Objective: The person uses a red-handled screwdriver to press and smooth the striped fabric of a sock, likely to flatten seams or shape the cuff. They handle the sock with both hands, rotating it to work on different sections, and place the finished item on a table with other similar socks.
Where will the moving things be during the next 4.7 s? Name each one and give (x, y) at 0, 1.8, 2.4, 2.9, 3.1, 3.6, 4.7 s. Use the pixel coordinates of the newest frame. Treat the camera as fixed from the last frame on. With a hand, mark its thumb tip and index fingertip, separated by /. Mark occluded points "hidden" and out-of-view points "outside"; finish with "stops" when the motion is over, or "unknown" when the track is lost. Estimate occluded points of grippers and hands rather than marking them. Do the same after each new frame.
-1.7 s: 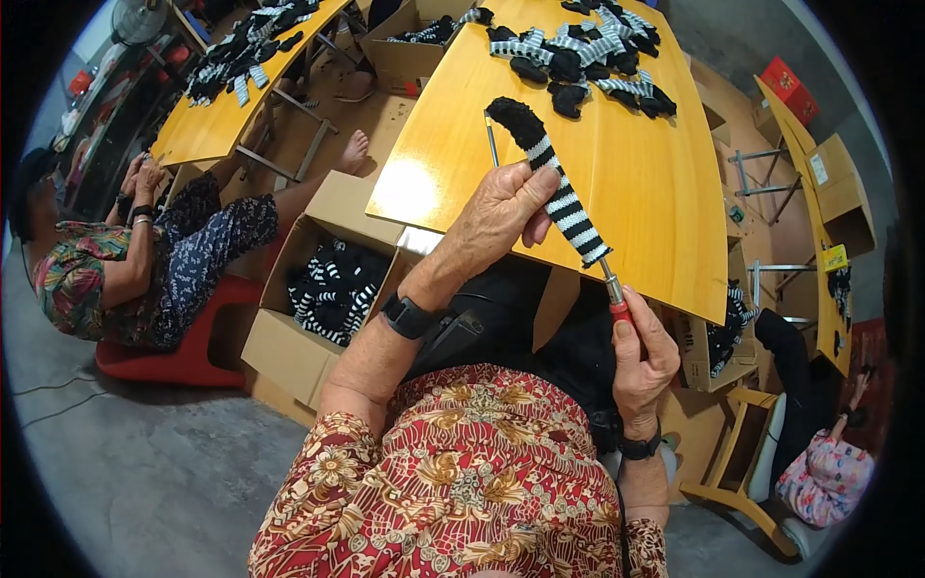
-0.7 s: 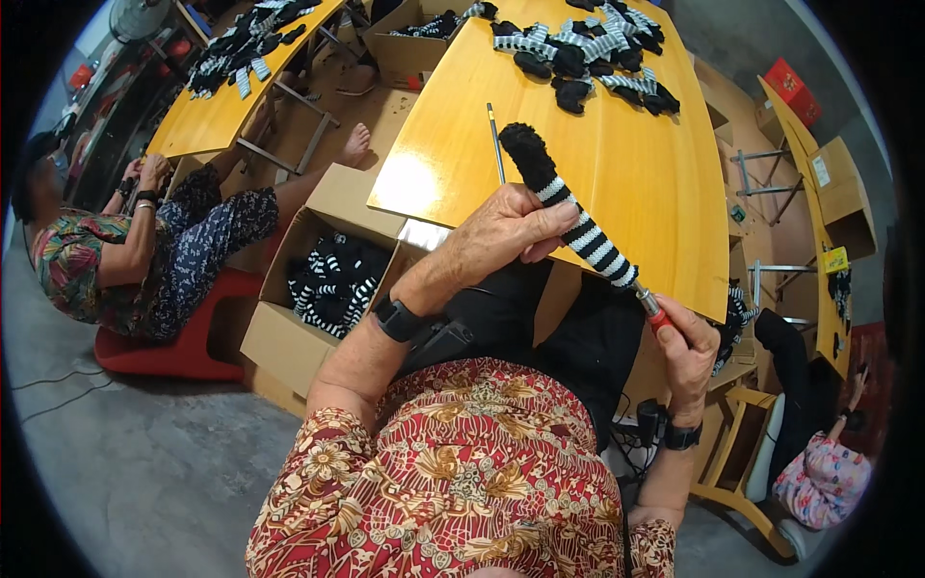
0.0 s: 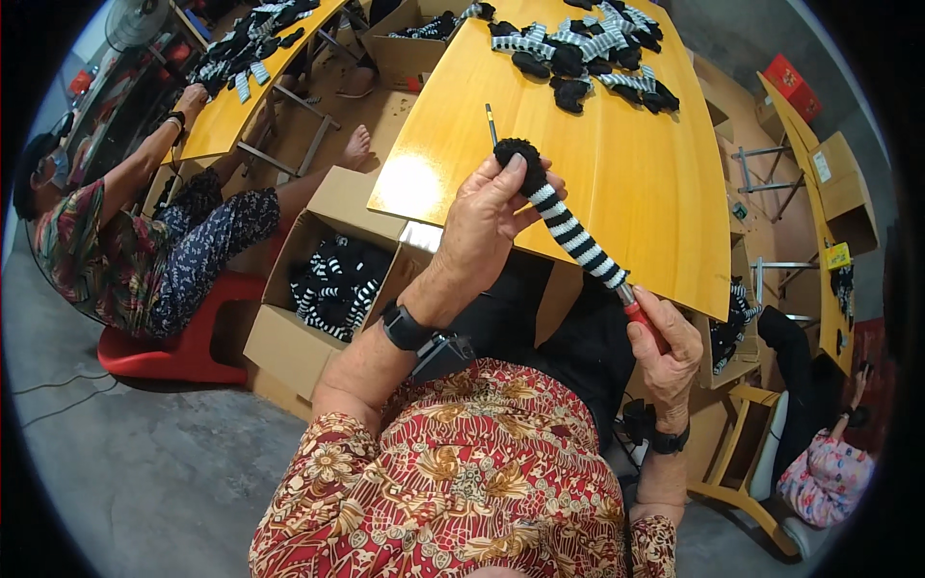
black and white striped sock: (559, 217) (568, 213) (581, 201) (561, 201) (556, 198) (568, 195) (580, 231)
red-handled screwdriver: (627, 296) (612, 321) (615, 312) (614, 321) (614, 324) (615, 321) (632, 314)
left hand: (511, 157)/(540, 159) (524, 157)/(524, 146) (554, 162)/(566, 138) (536, 169)/(553, 157) (532, 164)/(550, 154) (547, 171)/(542, 165) (567, 208)/(570, 199)
right hand: (633, 323)/(640, 287) (636, 346)/(616, 316) (634, 339)/(621, 308) (616, 354)/(629, 323) (618, 357)/(631, 325) (620, 354)/(631, 323) (642, 342)/(645, 311)

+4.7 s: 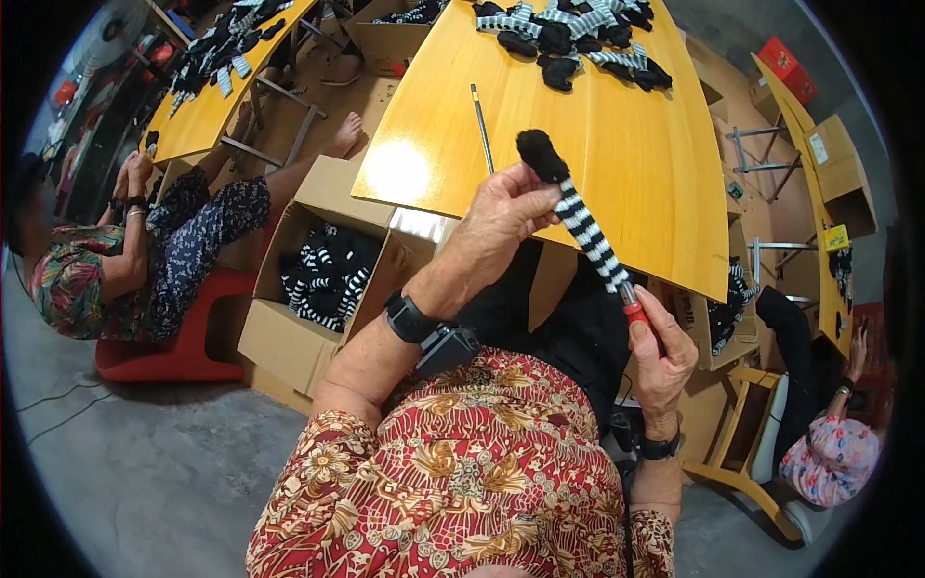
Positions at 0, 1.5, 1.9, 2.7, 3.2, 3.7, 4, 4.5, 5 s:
black and white striped sock: (572, 211) (579, 206) (560, 222) (581, 206) (562, 220) (578, 216) (581, 198) (564, 204) (588, 198)
red-handled screwdriver: (629, 296) (606, 307) (611, 318) (613, 308) (615, 318) (614, 304) (612, 288) (601, 301) (601, 287)
left hand: (558, 187)/(562, 178) (535, 166)/(526, 156) (517, 156)/(524, 152) (534, 173)/(535, 118) (520, 173)/(527, 167) (536, 178)/(539, 181) (548, 172)/(544, 168) (536, 152)/(543, 157) (569, 173)/(567, 178)
right hand: (640, 326)/(643, 294) (605, 316)/(617, 277) (610, 328)/(616, 286) (617, 319)/(613, 282) (621, 331)/(614, 298) (613, 314)/(622, 282) (611, 296)/(620, 263) (593, 337)/(594, 276) (590, 302)/(610, 259)

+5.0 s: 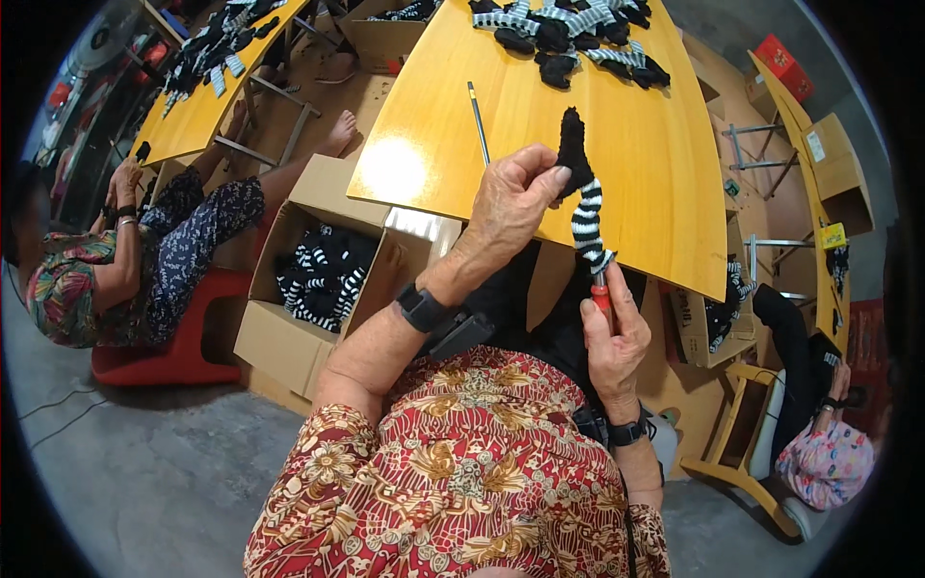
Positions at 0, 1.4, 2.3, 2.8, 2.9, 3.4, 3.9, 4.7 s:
black and white striped sock: (587, 199) (558, 193) (574, 197) (579, 196) (603, 194) (615, 181) (596, 196) (578, 227)
red-handled screwdriver: (600, 289) (594, 297) (601, 296) (605, 292) (618, 288) (634, 300) (634, 304) (618, 331)
left hand: (568, 175)/(566, 180) (519, 134)/(525, 133) (536, 151)/(532, 140) (539, 148)/(538, 143) (548, 162)/(547, 158) (572, 132)/(570, 119) (544, 167)/(565, 104) (542, 184)/(548, 175)
right hand: (589, 305)/(609, 261) (590, 324)/(604, 277) (594, 323)/(609, 279) (602, 312)/(617, 270) (611, 306)/(629, 263) (625, 319)/(641, 274) (628, 325)/(636, 279) (619, 351)/(621, 302)

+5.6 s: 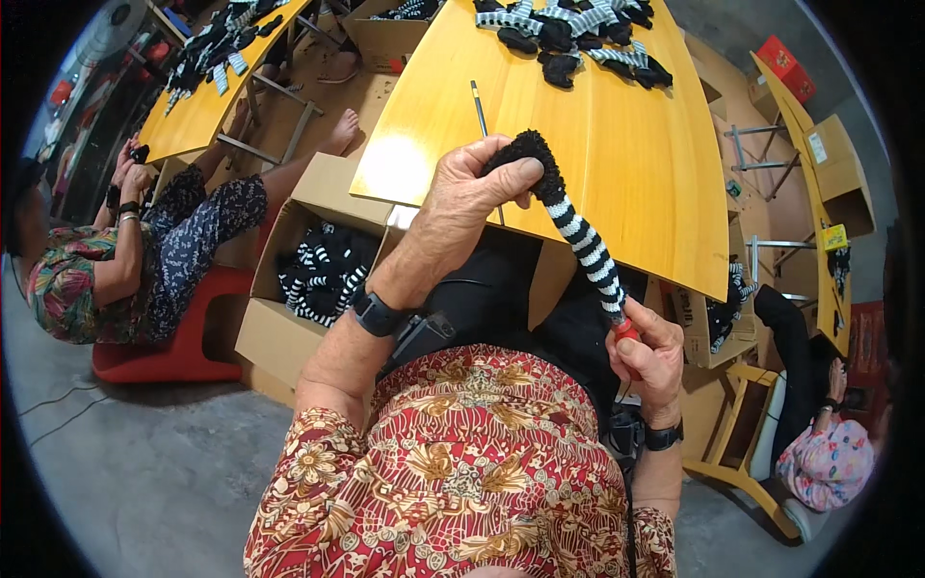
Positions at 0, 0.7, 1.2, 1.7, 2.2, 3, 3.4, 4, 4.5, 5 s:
black and white striped sock: (568, 221) (563, 228) (565, 228) (562, 228) (565, 220) (566, 240) (578, 223) (574, 229) (573, 222) (568, 238)
red-handled screwdriver: (622, 327) (616, 331) (612, 333) (608, 329) (605, 324) (608, 338) (612, 333) (621, 326) (611, 323) (602, 330)
left hand: (536, 166)/(544, 162) (545, 178)/(548, 178) (529, 180)/(535, 171) (535, 172)/(538, 180) (527, 167)/(535, 164) (557, 183)/(556, 191) (553, 175)/(556, 175) (548, 191)/(543, 202) (534, 187)/(552, 176) (555, 179)/(565, 181)
right hand: (623, 347)/(622, 297) (609, 349)/(617, 305) (605, 346)/(614, 306) (603, 341)/(609, 301) (596, 335)/(605, 299) (608, 349)/(604, 301) (606, 345)/(620, 300) (617, 342)/(624, 297) (598, 341)/(610, 297) (593, 340)/(605, 299)

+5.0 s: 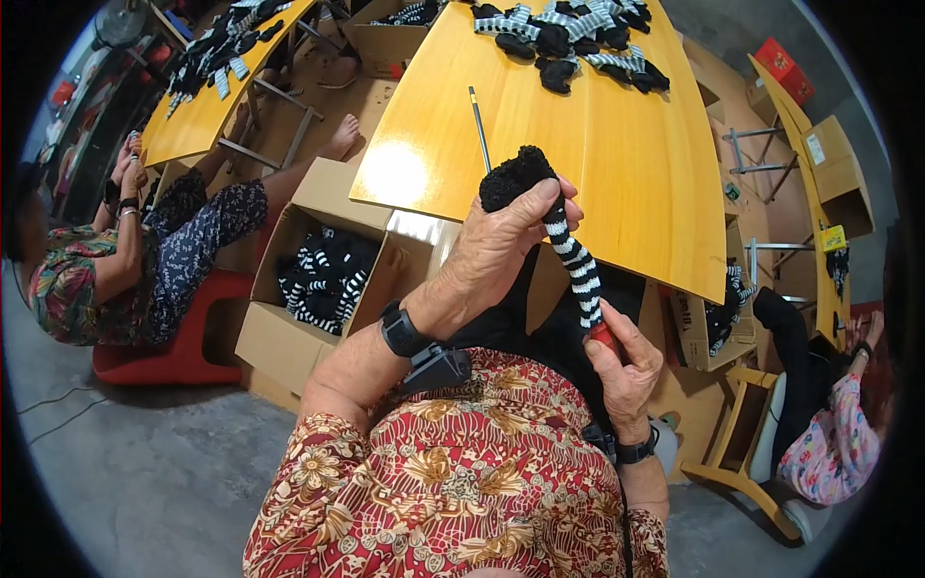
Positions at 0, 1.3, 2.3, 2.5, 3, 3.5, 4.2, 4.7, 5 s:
black and white striped sock: (564, 241) (563, 220) (561, 221) (556, 218) (553, 236) (547, 246) (574, 242) (583, 251) (588, 262)
red-handled screwdriver: (598, 332) (598, 330) (587, 328) (596, 324) (600, 332) (592, 341) (608, 349) (612, 354) (617, 365)
left hand: (550, 184)/(560, 185) (532, 158)/(542, 142) (537, 178)/(535, 168) (523, 175)/(525, 161) (505, 179)/(514, 169) (516, 192)/(522, 184) (542, 183)/(548, 155) (549, 198)/(546, 180) (550, 208)/(544, 182)
right hand: (590, 343)/(601, 302) (594, 341)/(606, 300) (584, 339)/(595, 294) (593, 334)/(600, 292) (592, 342)/(601, 302) (587, 347)/(593, 309) (603, 356)/(610, 319) (606, 363)/(615, 327) (609, 370)/(621, 336)

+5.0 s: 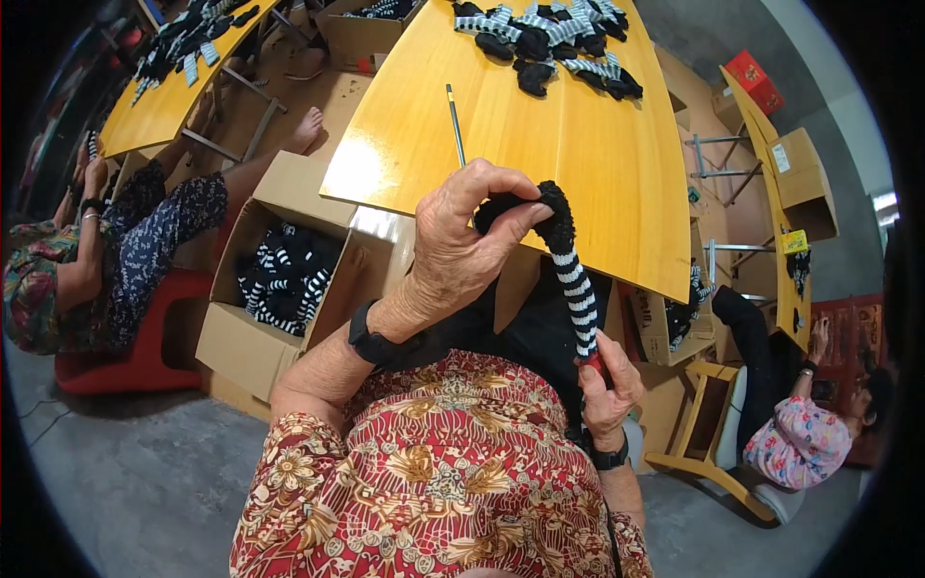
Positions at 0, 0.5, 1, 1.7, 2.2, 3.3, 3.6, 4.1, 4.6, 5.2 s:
black and white striped sock: (567, 264) (566, 267) (555, 266) (537, 256) (532, 246) (536, 225) (556, 211) (503, 246) (516, 225) (534, 202)
red-handled screwdriver: (591, 363) (586, 363) (587, 360) (590, 345) (580, 344) (576, 326) (585, 322) (563, 333) (564, 330) (569, 313)
left hand: (535, 212)/(533, 186) (535, 220)/(530, 204) (529, 224)/(533, 212) (508, 203)/(516, 195) (494, 187)/(504, 190) (493, 198)/(501, 179) (492, 200)/(503, 166) (486, 179)/(499, 183) (494, 173)/(514, 174) (540, 196)/(544, 175)
right hand: (583, 367)/(594, 334) (576, 366)/(590, 332) (579, 364)/(588, 329) (581, 358)/(582, 319) (580, 355)/(577, 318) (585, 350)/(579, 315) (596, 346)/(588, 311) (574, 355)/(575, 322) (573, 354)/(575, 319) (583, 337)/(582, 290)

